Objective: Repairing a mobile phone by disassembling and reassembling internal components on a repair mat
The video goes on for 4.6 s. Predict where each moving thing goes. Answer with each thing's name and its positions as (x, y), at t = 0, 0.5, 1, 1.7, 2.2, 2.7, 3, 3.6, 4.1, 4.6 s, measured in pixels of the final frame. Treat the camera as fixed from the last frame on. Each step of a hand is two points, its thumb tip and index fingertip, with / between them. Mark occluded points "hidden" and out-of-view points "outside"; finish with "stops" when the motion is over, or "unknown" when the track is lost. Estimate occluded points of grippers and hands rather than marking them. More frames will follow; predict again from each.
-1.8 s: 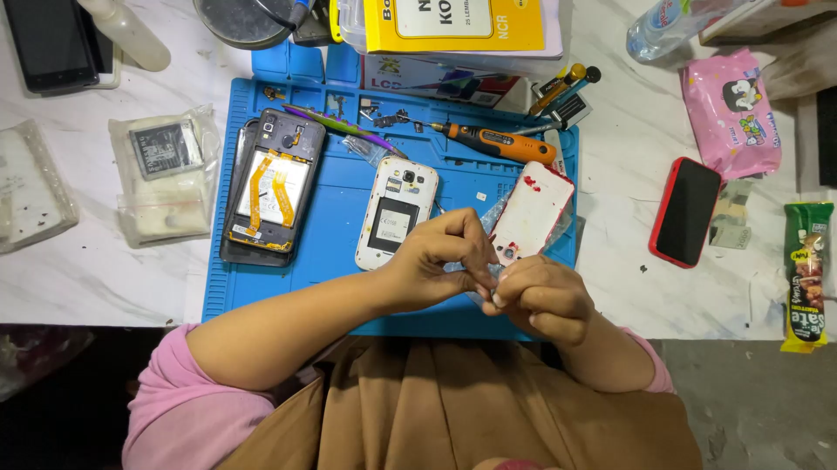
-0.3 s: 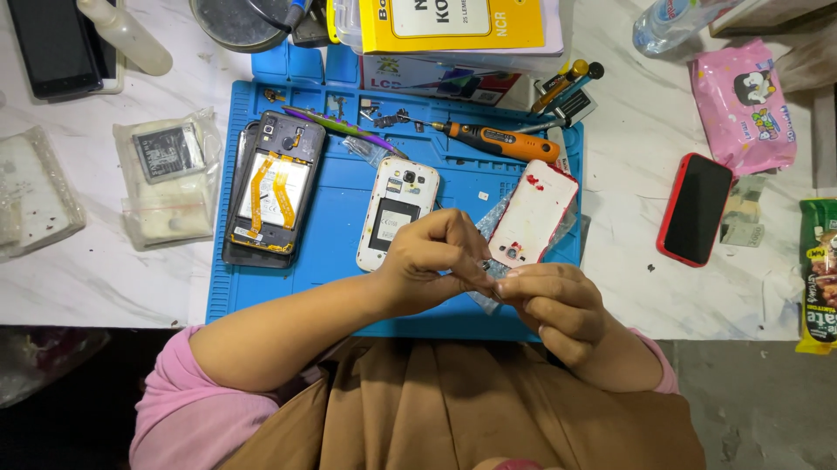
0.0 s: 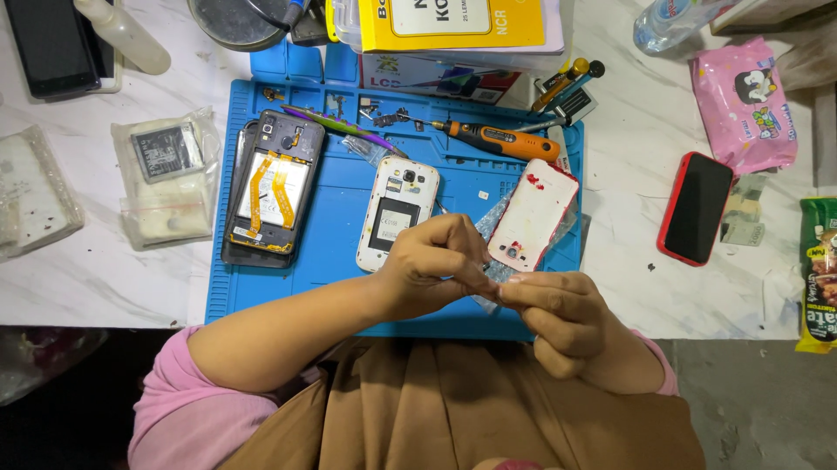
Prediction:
thin metal pin: (498, 289) (499, 279) (493, 270) (492, 300) (490, 306) (494, 290) (495, 289) (491, 299) (493, 305) (494, 292)
left hand: (504, 289)/(490, 292) (501, 279)/(491, 276) (498, 271)/(486, 277) (492, 301)/(489, 293) (492, 306)/(486, 297) (496, 289)/(483, 287) (496, 291)/(490, 287) (493, 296)/(490, 288) (497, 303)/(491, 296) (497, 291)/(493, 282)
right hand: (499, 298)/(532, 334) (503, 298)/(531, 335) (495, 271)/(510, 293) (485, 303)/(550, 322) (487, 316)/(549, 315) (492, 290)/(531, 327) (495, 297)/(559, 302) (518, 299)/(557, 300) (485, 306)/(540, 328) (512, 292)/(562, 276)

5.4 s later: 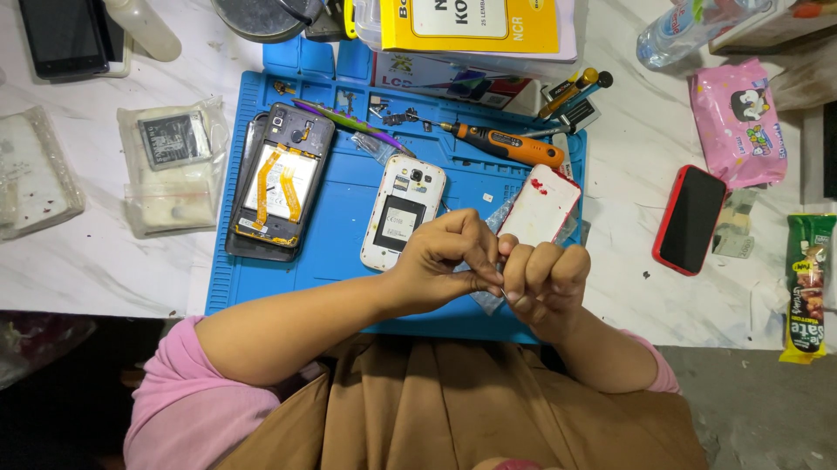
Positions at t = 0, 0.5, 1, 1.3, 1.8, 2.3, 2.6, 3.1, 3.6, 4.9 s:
left hand: (505, 284)/(500, 277) (509, 293)/(503, 284) (504, 271)/(499, 262) (509, 274)/(505, 267) (506, 276)/(501, 272) (510, 288)/(503, 281) (506, 280)/(499, 271) (507, 283)/(502, 274) (511, 287)/(505, 277) (431, 145)/(434, 132)
right hand: (510, 302)/(558, 295) (502, 295)/(539, 319) (545, 266)/(572, 254) (537, 274)/(571, 260) (527, 286)/(563, 279) (516, 293)/(559, 301) (522, 296)/(564, 293) (523, 291)/(562, 284) (511, 297)/(544, 319) (532, 196)/(566, 215)

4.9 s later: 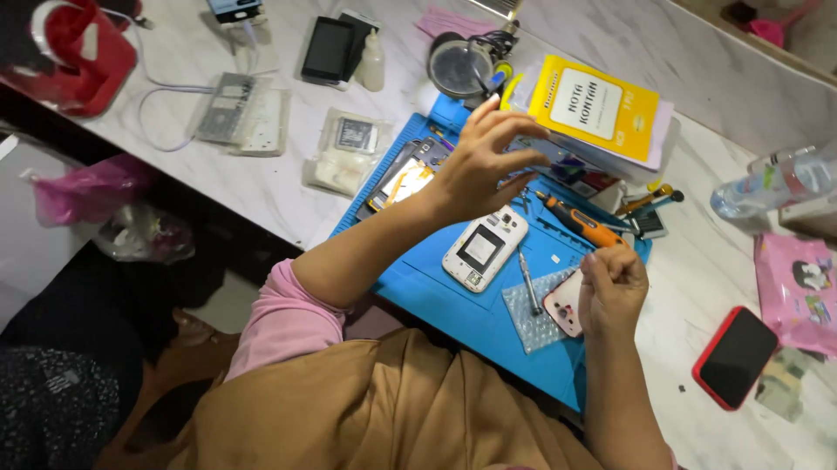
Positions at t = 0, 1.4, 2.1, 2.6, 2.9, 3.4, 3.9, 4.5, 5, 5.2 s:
white phone with open back: (484, 247) (484, 247) (484, 247) (484, 247) (486, 252) (490, 251) (526, 216) (525, 227) (526, 225) (531, 231)
small silver screwdriver: (528, 282) (528, 282) (528, 282) (528, 282) (531, 276) (536, 272) (586, 245) (549, 251) (540, 257) (557, 261)
left hand: (541, 174)/(547, 165) (274, 14)/outside (300, 9)/outside (562, 249)/(591, 217) (493, 239)/(500, 203) (502, 244)/(517, 202) (528, 193)/(540, 187) (525, 196)/(549, 180) (515, 174)/(563, 178) (519, 186)/(565, 186)
right hand: (592, 255)/(616, 280) (590, 258)/(617, 234) (597, 259)/(622, 239) (566, 264)/(572, 252) (516, 288)/(528, 268) (533, 281)/(538, 267) (588, 256)/(587, 237) (551, 259)/(549, 244) (541, 267)/(538, 248) (552, 273)/(558, 248)

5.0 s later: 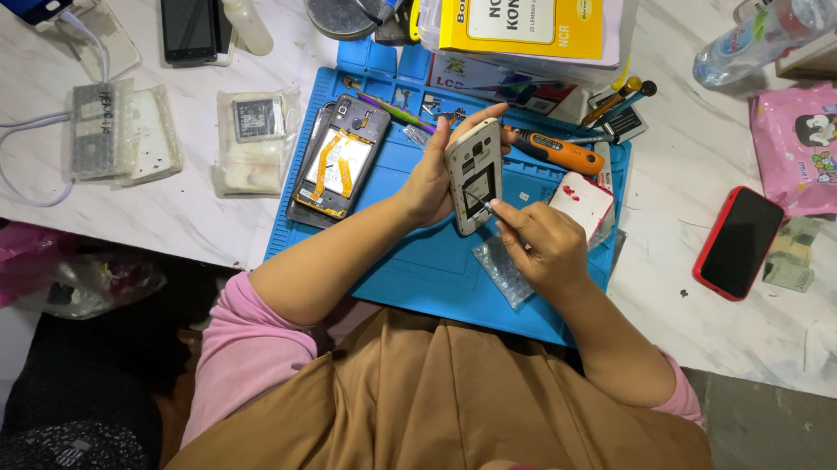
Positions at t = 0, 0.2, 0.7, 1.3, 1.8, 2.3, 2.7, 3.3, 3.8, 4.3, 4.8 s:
white phone with open back: (475, 176) (480, 184) (514, 215) (524, 215) (488, 261) (507, 222) (514, 190) (486, 216) (483, 209) (484, 211) (487, 198)
small silver screwdriver: (497, 211) (515, 213) (539, 262) (551, 246) (545, 244) (578, 222) (567, 202) (557, 194) (545, 197) (546, 196) (542, 212)
left hand: (442, 121)/(504, 105) (448, 137)/(508, 116) (498, 233)/(531, 166) (527, 264)/(542, 175) (530, 239)/(552, 205) (536, 234)/(543, 158) (534, 226)/(554, 171) (514, 177)/(535, 143) (502, 166)/(538, 153) (504, 171)/(536, 151) (519, 204)/(533, 135)
right hand: (502, 220)/(494, 201) (514, 226)/(515, 195) (509, 252)/(541, 257) (527, 240)/(568, 243) (538, 227)/(555, 255) (549, 209)/(584, 198) (532, 217)/(560, 188) (558, 205)/(568, 191) (551, 210)/(552, 194) (553, 211)/(551, 195) (557, 214)/(548, 213)

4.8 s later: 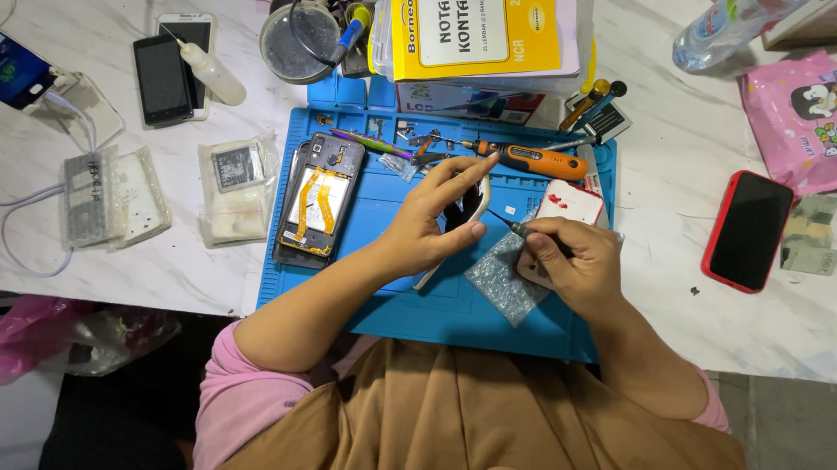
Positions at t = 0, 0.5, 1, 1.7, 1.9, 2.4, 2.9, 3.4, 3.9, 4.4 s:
white phone with open back: (454, 227) (455, 231) (455, 228) (454, 226) (454, 226) (455, 234) (445, 246) stops
small silver screwdriver: (519, 230) (519, 232) (518, 225) (516, 220) (514, 217) (513, 213) (506, 242) (498, 271) stops
small metal clippers: (426, 151) (426, 151) (426, 151) (426, 151) (426, 151) (426, 151) (426, 151) (446, 160) (468, 171) (494, 183)
left hand: (488, 228)/(494, 156) (489, 234)/(494, 161) (488, 220)/(491, 157) (487, 213)/(488, 151) (488, 211)/(485, 149) (484, 210)/(488, 165) (448, 200)/(470, 192) (472, 217)/(478, 220) (472, 138)/(473, 141) (487, 180)/(480, 179)
right hand: (534, 231)/(526, 230) (529, 235)/(530, 231) (530, 234)/(530, 230) (530, 225)/(528, 220) (531, 222)/(524, 219) (526, 215)/(522, 213) (518, 242)/(517, 225) (679, 174)/(607, 140) (557, 332)/(564, 277) (515, 226)/(526, 213)

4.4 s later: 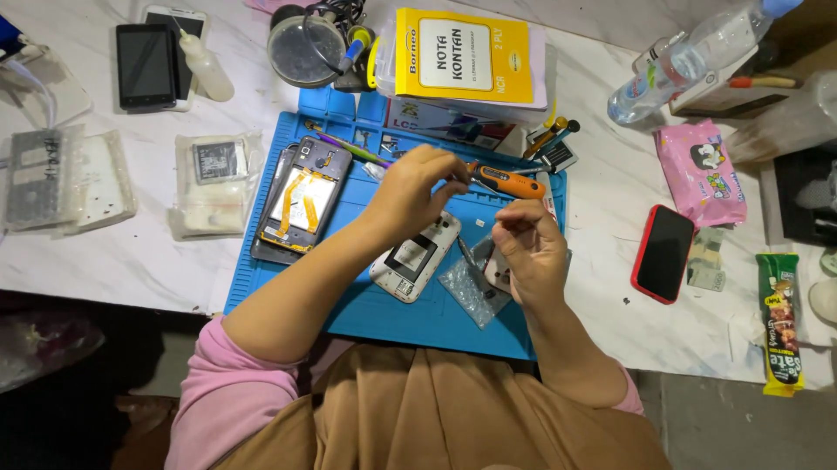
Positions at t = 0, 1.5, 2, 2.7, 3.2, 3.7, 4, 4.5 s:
small metal clippers: (479, 188) (481, 226) (485, 233) stops
left hand: (469, 187)/(464, 185) (481, 228)/(463, 242) (483, 239)/(471, 248) (485, 234)/(471, 241) (484, 233)/(470, 241) (482, 225)/(469, 243) (481, 221)/(469, 246) (481, 226)/(467, 251)
right hand: (495, 227)/(504, 216) (521, 238)/(511, 238) (517, 242)/(509, 242) (515, 233)/(510, 232) stops

